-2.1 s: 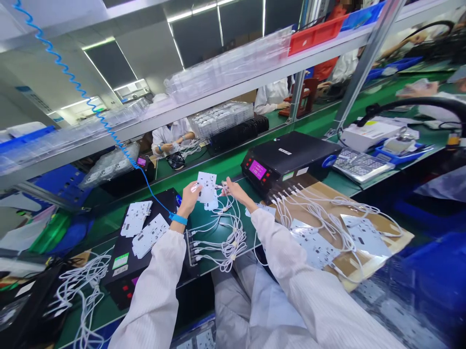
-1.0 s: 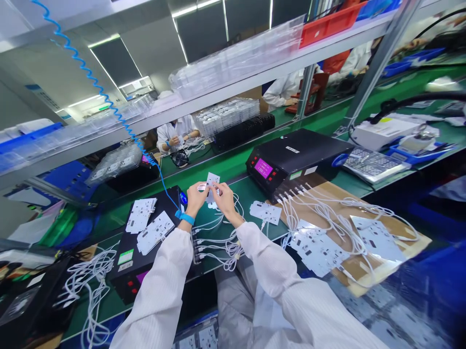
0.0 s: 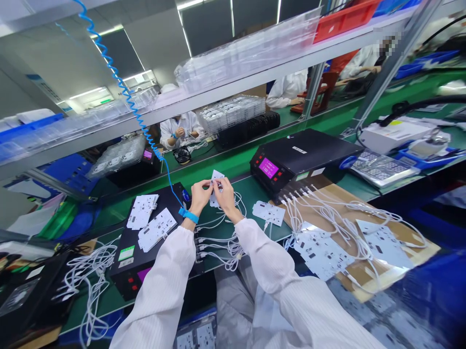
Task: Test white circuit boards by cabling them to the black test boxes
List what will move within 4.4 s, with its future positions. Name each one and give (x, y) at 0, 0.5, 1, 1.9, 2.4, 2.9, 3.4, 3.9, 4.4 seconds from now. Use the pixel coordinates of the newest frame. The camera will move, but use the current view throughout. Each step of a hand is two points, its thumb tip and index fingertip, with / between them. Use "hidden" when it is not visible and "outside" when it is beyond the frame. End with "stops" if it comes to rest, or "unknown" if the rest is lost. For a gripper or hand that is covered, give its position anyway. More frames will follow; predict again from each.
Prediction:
white circuit board: (217, 180) (211, 184) (215, 198) (216, 199) hidden hidden hidden hidden hidden
stack of white circuit boards: (157, 230) (157, 230) (157, 228) (176, 224) (218, 211) (208, 191) (210, 196) (215, 196) (215, 196)
white test cable: hidden hidden hidden hidden hidden (240, 206) (225, 212) (228, 204) (228, 205)
left hand: (213, 184)/(215, 182) (209, 190)/(209, 184) (156, 241)/(147, 232) (174, 240)/(169, 235) (220, 211)/(215, 201) (211, 190)/(203, 188) (212, 192)/(206, 188) (216, 194)/(212, 181) (216, 194)/(213, 182)
right hand: (215, 182)/(212, 184) (208, 186)/(206, 187) (196, 203)/(199, 201) (184, 219)/(189, 212) (227, 203)/(226, 196) (240, 216)/(236, 212) (223, 216)/(228, 217) (227, 204)/(227, 204) (228, 204)/(227, 205)

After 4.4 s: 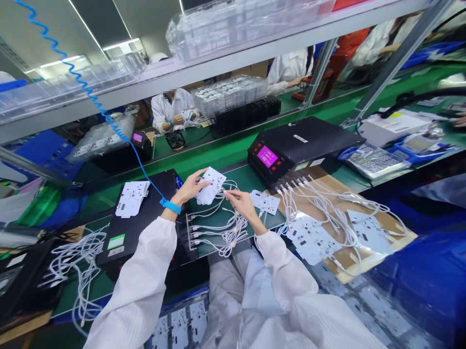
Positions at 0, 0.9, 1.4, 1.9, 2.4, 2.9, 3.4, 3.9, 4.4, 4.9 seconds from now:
stack of white circuit boards: (210, 184) (210, 191) (212, 191) (211, 190) (210, 189) (209, 188) (209, 188) (194, 186) (193, 183) (206, 185)
left hand: (212, 182)/(209, 169) (212, 188)/(209, 181) (214, 191)/(211, 182) (213, 190)/(212, 182) (212, 190)/(213, 182) (211, 189)/(214, 183) (207, 191)/(211, 185) (206, 186)/(199, 187) (193, 185)/(192, 176) (198, 186)/(199, 177)
right hand: (224, 193)/(222, 193) (222, 197)/(220, 198) (226, 194)/(225, 193) (221, 190)/(220, 188) (213, 184)/(210, 183) (210, 185)/(206, 185) (207, 185)/(204, 186) (214, 182)/(212, 183) (217, 194)/(216, 193) (237, 218)/(236, 218)

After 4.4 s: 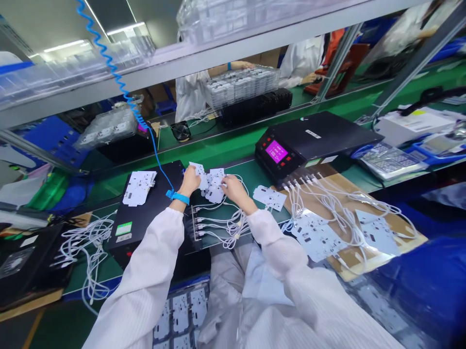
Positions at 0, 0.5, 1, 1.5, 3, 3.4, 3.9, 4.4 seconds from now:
stack of white circuit boards: (199, 175) (212, 178) (213, 182) (217, 183) stops
white test cable: hidden (241, 205) (237, 205) (226, 203) (232, 194) stops
left hand: (199, 177)/(199, 168) (204, 179)/(206, 170) (206, 180)/(210, 172) (220, 178)/(215, 175) (223, 181)/(218, 176) stops
right hand: (223, 187)/(222, 186) (242, 212)/(240, 212) (240, 210)/(238, 210) (224, 205)/(223, 206) (232, 195)/(231, 197) stops

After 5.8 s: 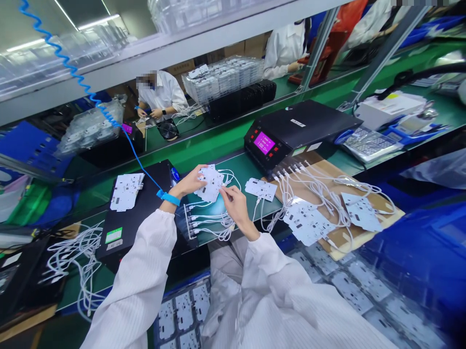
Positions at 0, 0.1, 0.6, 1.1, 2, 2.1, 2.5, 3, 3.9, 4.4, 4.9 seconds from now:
stack of white circuit boards: (210, 183) (211, 184) (209, 184) (209, 184) (208, 186) (208, 193) (209, 195) stops
left hand: (208, 185)/(209, 169) (210, 185)/(210, 169) (215, 186)/(212, 186) (216, 186)/(212, 189) (203, 189)/(204, 184) (192, 200)/(193, 189) (167, 243)/(171, 219) (168, 239)/(172, 220) (141, 203)/(112, 194) (138, 203)/(109, 197) (219, 228)/(218, 218)
right hand: (222, 190)/(218, 187) (218, 189)/(214, 186) (214, 184)/(211, 183) (212, 183)/(209, 183) (209, 189)/(207, 189) (208, 192)/(206, 192) (204, 201)/(202, 197) (207, 201)/(206, 196) (250, 261)/(244, 256) (241, 251)/(241, 245) (261, 224)/(261, 223)

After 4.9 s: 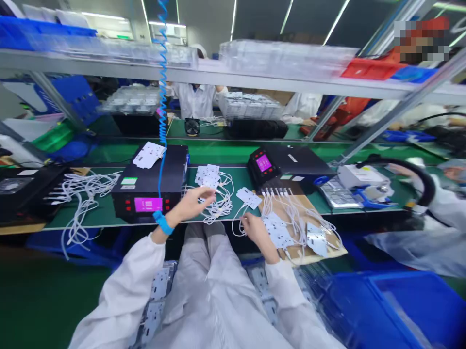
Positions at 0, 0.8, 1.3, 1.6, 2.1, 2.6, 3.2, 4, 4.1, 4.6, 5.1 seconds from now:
white circuit board: (248, 198) (245, 190) (239, 187) (234, 180) (229, 193) (239, 204) (258, 205) (269, 204) (271, 208) (271, 208) (266, 207)
white test cable: hidden (251, 195) (255, 194) (246, 190) (242, 182) (242, 190) stops
left hand: (213, 198)/(214, 193) (248, 193)/(240, 182) (246, 182)/(243, 183) (235, 173)/(232, 174) (234, 189)/(232, 183) (247, 204)/(244, 199) (270, 208)/(264, 202) (280, 202)/(277, 201) (282, 205)/(280, 204) (285, 206)/(284, 202) (280, 203)/(273, 199)
right hand: (240, 220)/(240, 220) (257, 189)/(254, 194) (260, 192)/(254, 197) (248, 188)/(244, 194) (240, 174)/(240, 181) (269, 211)/(271, 208) (275, 214)/(276, 219) (289, 208)/(289, 216) (289, 206)/(289, 214) (291, 201)/(288, 210) (287, 218)/(285, 223)

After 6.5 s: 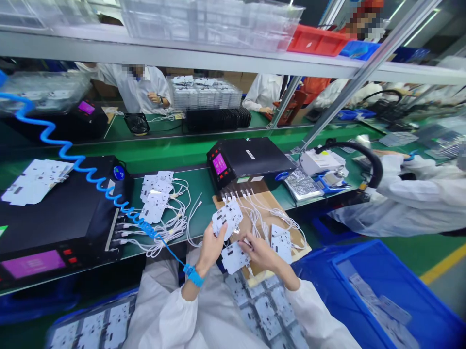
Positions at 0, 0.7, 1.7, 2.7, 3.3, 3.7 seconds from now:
white circuit board: (225, 219) (233, 228) (222, 219) (245, 220) (243, 223) (244, 225)
bunch of white circuit boards: (235, 256) (242, 244) (237, 229) (258, 230) (252, 233) (252, 236)
white circuit board: (281, 243) (281, 243) (281, 243) (282, 245) (256, 242) (254, 246)
left hand: (228, 222)/(226, 216) (240, 235)/(234, 225) (231, 224)/(224, 216) (252, 223)/(246, 216) (248, 225)/(245, 221) (256, 234)/(249, 222)
right hand: (240, 242)/(241, 242) (248, 228)/(249, 229) (245, 246)/(240, 242) (273, 233)/(278, 237) (254, 224)/(257, 230) (254, 227)/(258, 233)

